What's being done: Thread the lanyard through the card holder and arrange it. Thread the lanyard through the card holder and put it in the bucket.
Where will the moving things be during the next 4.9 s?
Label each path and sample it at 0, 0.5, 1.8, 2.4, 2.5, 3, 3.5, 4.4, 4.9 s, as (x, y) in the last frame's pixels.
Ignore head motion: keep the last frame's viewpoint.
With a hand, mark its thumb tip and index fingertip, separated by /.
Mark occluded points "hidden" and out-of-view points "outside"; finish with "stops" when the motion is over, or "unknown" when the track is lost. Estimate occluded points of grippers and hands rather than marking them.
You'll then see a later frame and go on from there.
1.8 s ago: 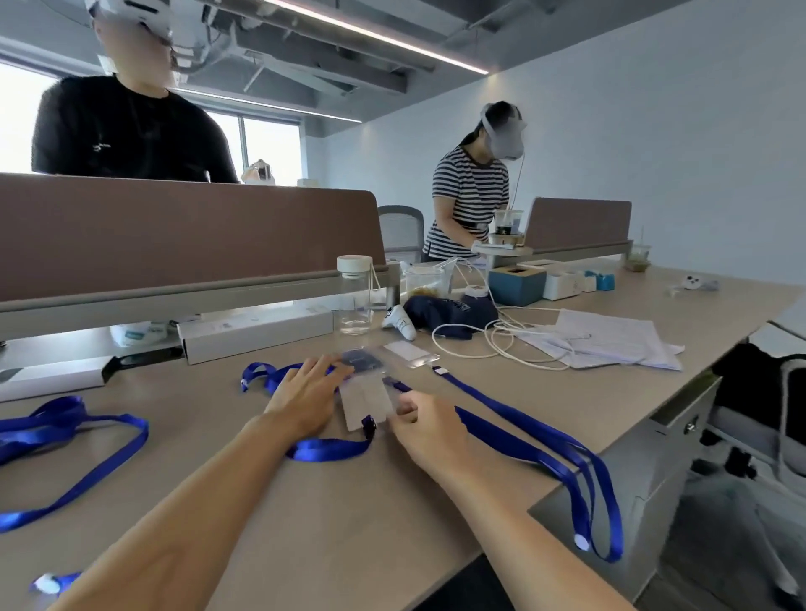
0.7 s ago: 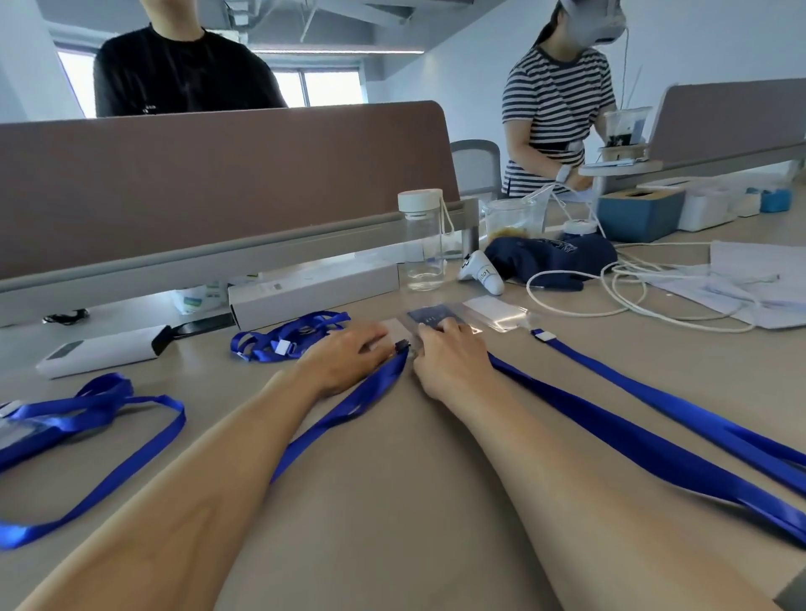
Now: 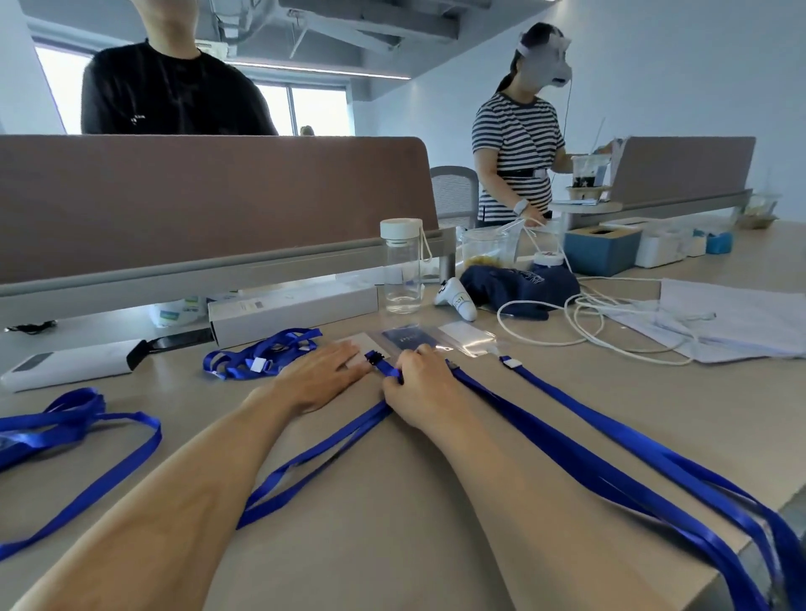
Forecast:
blue lanyard with white card holder: (383, 369) (416, 391) (452, 422) (443, 391) stops
blue lanyard with clear clip: (82, 426) (82, 426) (82, 426) (82, 426) (82, 426) (54, 441) (58, 444) (46, 466) (41, 499)
blue lanyard with printed badge holder: (23, 441) (23, 441) (23, 441) (23, 441) (23, 441) outside outside outside outside
left hand: (371, 363)/(360, 356) (359, 359)/(346, 347) (407, 465)/(407, 457) outside outside outside outside outside outside
right hand: (389, 375)/(400, 380) (450, 411)/(422, 418) (564, 516)/(536, 514) (109, 506)/(132, 453) (51, 501)/(77, 450) (24, 486)/(62, 425) outside outside outside

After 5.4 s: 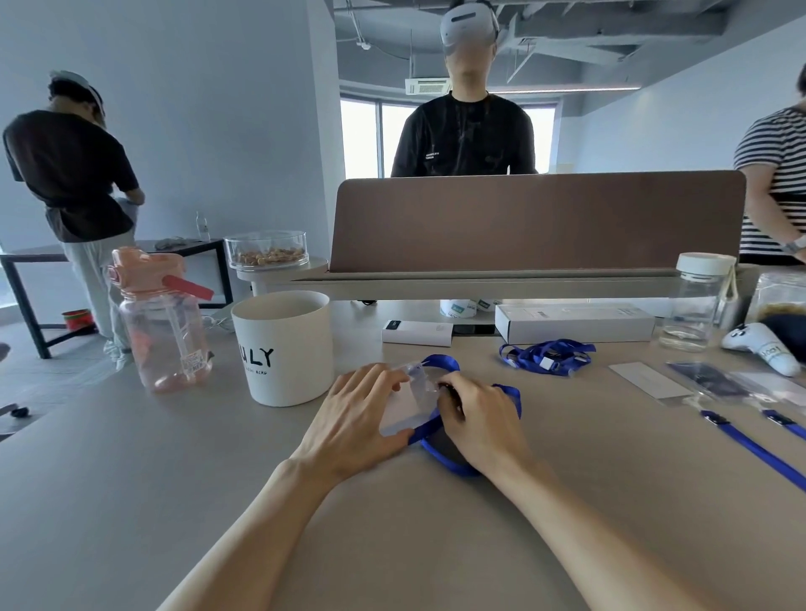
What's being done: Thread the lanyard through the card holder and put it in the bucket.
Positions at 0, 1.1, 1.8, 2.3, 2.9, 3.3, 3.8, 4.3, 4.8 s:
blue lanyard with clear clip: (447, 435) (450, 435) (455, 434) (454, 436) (456, 441) (456, 447) (465, 450) stops
clear card holder with white card: (407, 403) (402, 394) (412, 382) (398, 384) (397, 381) (401, 392) (407, 391) (411, 380) (409, 380)
left hand: (411, 429)/(402, 382) (403, 391)/(402, 388) (403, 404)/(411, 396) (405, 405)/(391, 401) (408, 422)/(394, 416) (407, 416)/(402, 413) (409, 414)/(410, 413) (410, 405)/(405, 404) (414, 410)/(406, 409)
right hand: (444, 390)/(436, 390) (414, 387)/(408, 400) (417, 403)/(417, 407) (419, 406)/(413, 409) (415, 417)/(412, 416) (418, 418)/(411, 415) (420, 419)/(413, 419) (422, 410)/(420, 411) (427, 412)/(419, 413)

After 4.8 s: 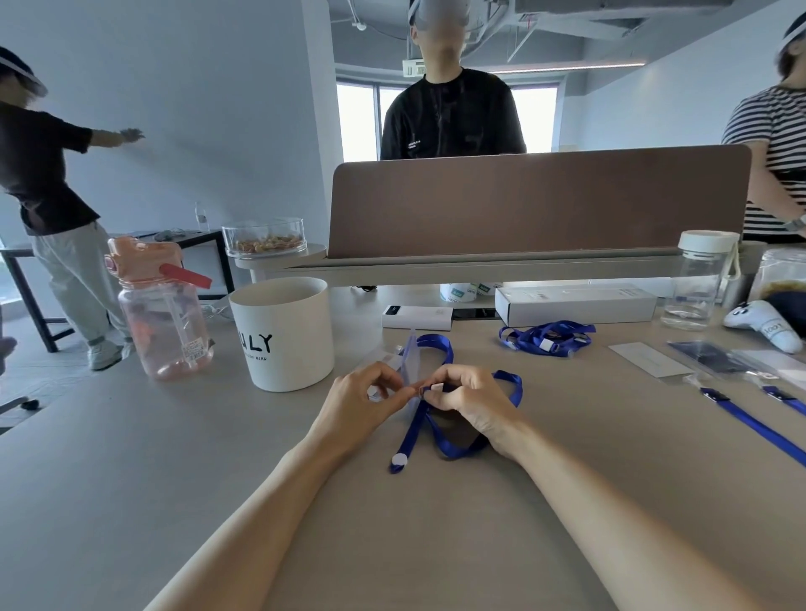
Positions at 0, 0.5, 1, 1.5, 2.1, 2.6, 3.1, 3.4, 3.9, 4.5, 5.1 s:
blue lanyard with clear clip: (462, 432) (462, 432) (466, 433) (481, 417) (477, 425) (453, 415) (443, 401) (439, 406) (407, 405) (380, 394) (388, 385)
clear card holder with white card: (408, 363) (408, 373) (395, 383) (389, 376) (396, 393) (393, 393) stops
left hand: (413, 392)/(405, 392) (396, 394)/(421, 366) (409, 400)/(402, 378) (407, 401)/(389, 386) (413, 416)/(391, 394) (426, 403)/(432, 381) (417, 395)/(417, 380) (447, 401)/(439, 371) (349, 371)/(361, 362) (347, 344)/(366, 331) (362, 340)/(394, 325)
right hand: (426, 394)/(418, 395) (419, 402)/(415, 404) (420, 395)/(416, 390) (416, 401)/(419, 399) (420, 373)/(423, 369) (421, 353)/(434, 357) (467, 335)/(474, 340) (438, 336)/(443, 342) (478, 335)/(479, 341) (408, 381)/(395, 380) (396, 414)/(406, 406)

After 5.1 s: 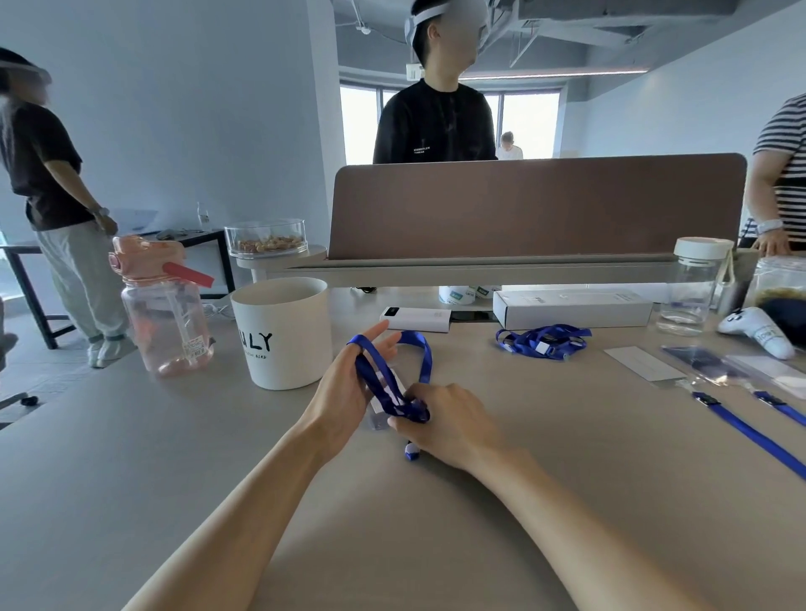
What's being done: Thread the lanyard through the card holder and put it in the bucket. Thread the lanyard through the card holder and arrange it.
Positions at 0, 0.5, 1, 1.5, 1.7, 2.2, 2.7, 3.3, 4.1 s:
blue lanyard with clear clip: (384, 384) (391, 364) (357, 339) (265, 255) (279, 282) hidden hidden hidden hidden
blue lanyard with metal clip: (553, 341) (553, 341) (553, 341) (553, 341) (553, 341) (553, 341) (553, 341) (563, 355) (562, 384)
coiled blue lanyard: (518, 341) (518, 341) (518, 341) (518, 341) (518, 341) (518, 341) (518, 341) (524, 342) (539, 356)
left hand: (360, 339)/(391, 325) (348, 358)/(375, 352) (317, 349)/(328, 348) (232, 263)/(246, 263) (242, 289)/(243, 256) (389, 312)/(408, 307) (533, 368)/(536, 341) (532, 372)/(521, 359) (570, 399)/(565, 385)
right hand: (391, 412)/(402, 405) (426, 378)/(423, 391) (389, 346)/(374, 352) (284, 265)/(273, 265) (299, 278)/(302, 258) (476, 332)/(469, 340) (557, 376)/(550, 346) (587, 359)/(592, 347) (576, 397)/(575, 374)

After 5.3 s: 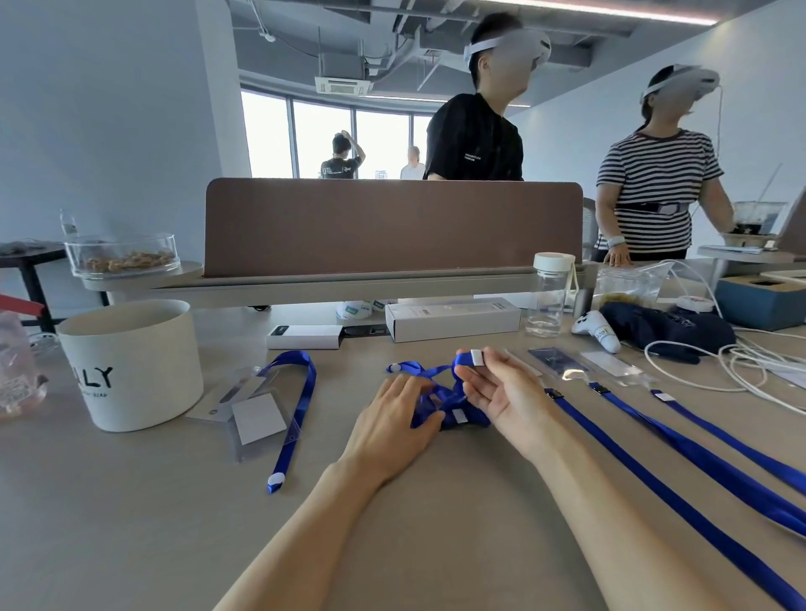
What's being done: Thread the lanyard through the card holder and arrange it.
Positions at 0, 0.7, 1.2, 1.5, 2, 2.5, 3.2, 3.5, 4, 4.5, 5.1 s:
blue lanyard with metal clip: (453, 401) (434, 388) (431, 401) (427, 391) (418, 408) (424, 416) (454, 410) (473, 387) (499, 389) (471, 403) (472, 411)
coiled blue lanyard: (411, 373) (408, 371) (404, 422) (406, 416) (359, 411) (360, 404) (358, 405) (345, 409) (364, 403) (377, 402) (354, 407)
left hand: (441, 408)/(435, 382) (447, 413)/(449, 393) (409, 388)/(412, 385) (398, 389)/(400, 382) (380, 382)/(402, 365) (391, 390)/(413, 374) (409, 394)/(415, 390) (399, 407)/(400, 405) (399, 401)/(401, 389) (398, 395)/(413, 395) (382, 410)/(374, 399)
right hand: (483, 351)/(479, 354) (449, 364)/(444, 369) (468, 351)/(471, 358) (485, 352)/(483, 357) (421, 401)/(432, 389) (408, 403)/(421, 425) (452, 362)/(449, 382) (493, 350)/(481, 358) (541, 347)/(526, 354) (465, 374)/(476, 365) (486, 382)/(482, 377)

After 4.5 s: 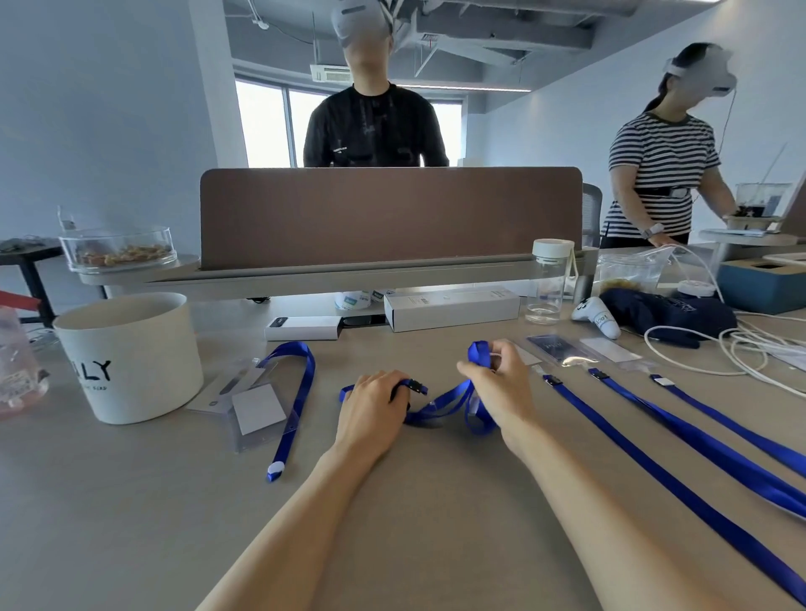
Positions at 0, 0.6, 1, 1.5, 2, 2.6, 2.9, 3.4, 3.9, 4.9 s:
blue lanyard with metal clip: (470, 391) (470, 399) (462, 390) (468, 376) (462, 378) (434, 379) (305, 399) (172, 452) (200, 431) (109, 450)
coiled blue lanyard: (375, 391) (353, 397) (383, 376) (417, 343) (407, 341) (391, 344) stops
left hand: (397, 384)/(412, 383) (382, 399)/(373, 389) (396, 376)/(403, 368) (415, 340)/(418, 336) (400, 356)/(410, 341) (370, 391)/(369, 397) (180, 393)/(192, 393) (219, 433)/(248, 392) (163, 418)/(190, 409) (201, 413)/(228, 396)
right hand: (463, 362)/(474, 352) (484, 370)/(480, 365) (476, 380)/(472, 374) (479, 369)/(474, 362) (470, 373)/(470, 366) (450, 390)/(435, 382) (406, 417)/(391, 400) (261, 424)/(252, 415) (311, 400)/(277, 390) (280, 407)/(275, 403)

